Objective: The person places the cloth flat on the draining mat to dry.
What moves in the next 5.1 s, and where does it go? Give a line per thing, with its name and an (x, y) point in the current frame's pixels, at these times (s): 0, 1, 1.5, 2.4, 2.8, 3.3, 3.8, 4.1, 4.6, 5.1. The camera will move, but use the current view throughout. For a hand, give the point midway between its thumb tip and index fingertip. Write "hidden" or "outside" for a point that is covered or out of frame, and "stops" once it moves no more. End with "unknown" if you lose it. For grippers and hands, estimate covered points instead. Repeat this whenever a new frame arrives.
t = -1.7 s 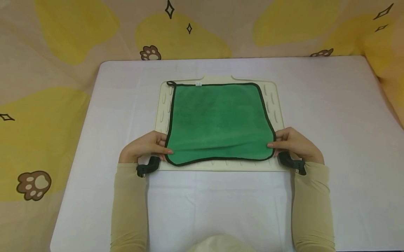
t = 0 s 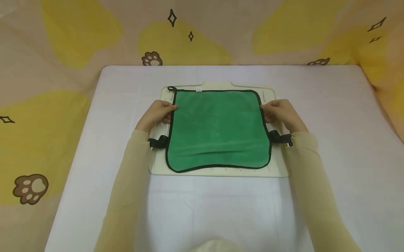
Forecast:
left hand: (175, 110) (171, 100) (173, 109) (174, 144) (174, 148) (166, 150) (170, 153) (168, 153) (162, 155) (163, 157)
right hand: (260, 109) (260, 97) (257, 104) (261, 146) (262, 153) (266, 156) (265, 160) stops

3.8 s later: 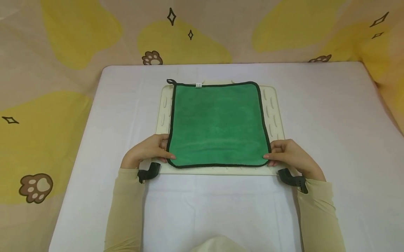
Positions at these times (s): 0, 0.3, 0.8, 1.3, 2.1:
left hand: (171, 152) (169, 152) (163, 155) stops

